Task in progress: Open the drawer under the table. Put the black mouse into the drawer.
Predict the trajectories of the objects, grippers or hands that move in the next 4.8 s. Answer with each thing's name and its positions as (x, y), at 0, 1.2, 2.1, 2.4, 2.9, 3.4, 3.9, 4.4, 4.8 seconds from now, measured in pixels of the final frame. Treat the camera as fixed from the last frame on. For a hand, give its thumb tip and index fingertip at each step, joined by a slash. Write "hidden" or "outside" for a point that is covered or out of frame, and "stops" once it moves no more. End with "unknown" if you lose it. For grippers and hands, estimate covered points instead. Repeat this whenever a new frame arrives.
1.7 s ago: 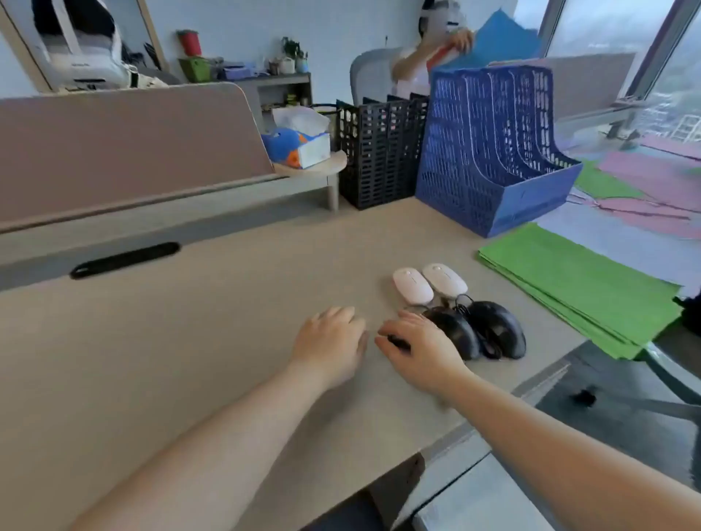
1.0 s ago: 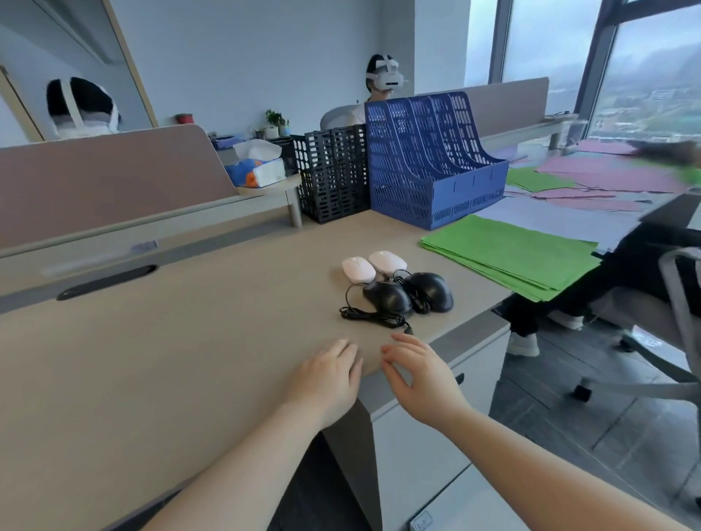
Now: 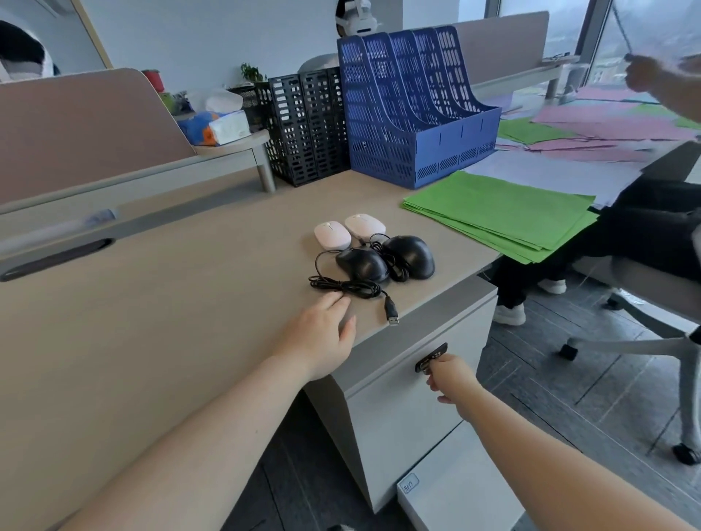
beige cabinet drawer: (422, 378) (495, 460) (511, 456) stops
black wired mouse: (363, 265) (363, 265) (363, 265) (366, 266) (353, 268) (417, 304) (434, 373) (426, 395) (420, 397)
black wired mouse: (410, 256) (410, 256) (410, 256) (403, 252) (405, 260) (466, 307) (494, 364) (470, 394) (456, 388)
left hand: (352, 314)/(348, 291) (370, 361)/(352, 327) (386, 298)/(361, 275) (395, 279)/(368, 238) (384, 291)/(371, 277) (450, 347)/(439, 312) (466, 411)/(460, 378) (454, 426)/(445, 396) (452, 418)/(444, 398)
right hand: (438, 372)/(427, 375) (534, 424)/(573, 456) (449, 298)/(464, 317) (398, 264)/(402, 223) (398, 276)/(397, 251) (459, 331)/(446, 293) (493, 385)/(483, 353) (475, 414)/(461, 379) (455, 411)/(446, 375)

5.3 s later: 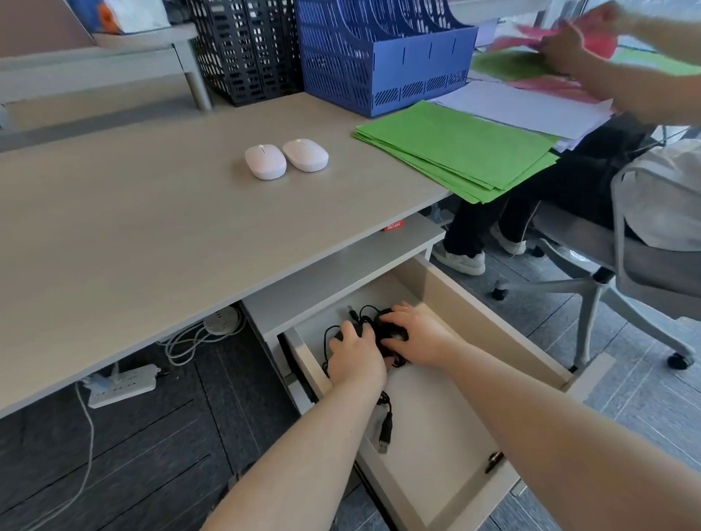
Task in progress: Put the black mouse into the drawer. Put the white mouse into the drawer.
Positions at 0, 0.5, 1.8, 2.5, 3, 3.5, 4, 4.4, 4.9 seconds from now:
beige cabinet drawer: (444, 405) (444, 405) (444, 405) (444, 405) (444, 405) (444, 405) (444, 405) (444, 405) (444, 421)
white wireless mouse: (265, 161) (265, 161) (268, 180) (335, 298) (396, 410) (401, 399) (397, 400) (394, 396) (400, 419)
white wireless mouse: (306, 154) (306, 154) (303, 169) (398, 304) (437, 360) (433, 385) (428, 388) (424, 382) (431, 384)
left hand: (387, 353)/(364, 321) (367, 244)/(353, 256) (291, 193)/(276, 179) (354, 305)/(331, 284) (387, 398)/(379, 402) (416, 417)/(405, 399) (428, 441)/(397, 371) (428, 437)/(385, 362) (388, 387)/(382, 373)
right hand: (383, 339)/(380, 313) (376, 219)/(386, 236) (298, 180)/(307, 154) (402, 330)/(394, 256) (443, 388)/(436, 324) (430, 419)/(433, 377) (433, 416)/(426, 356) (424, 396)/(424, 353) (531, 376)/(517, 358)

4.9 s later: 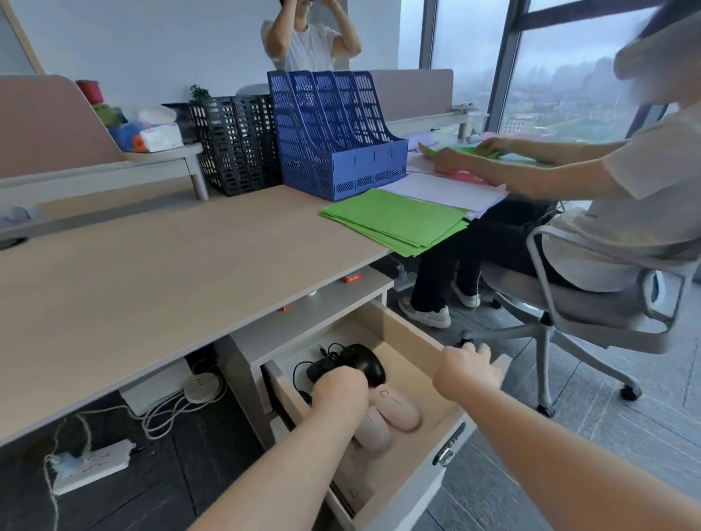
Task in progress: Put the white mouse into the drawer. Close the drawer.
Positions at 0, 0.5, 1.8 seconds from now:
beige cabinet drawer: (389, 411) (388, 402) (354, 374)
left hand: (351, 401)/(347, 393) (307, 309)/(306, 297) (282, 278)/(267, 261)
right hand: (457, 378)/(450, 369) (437, 343)/(466, 335) (356, 333)/(354, 324)

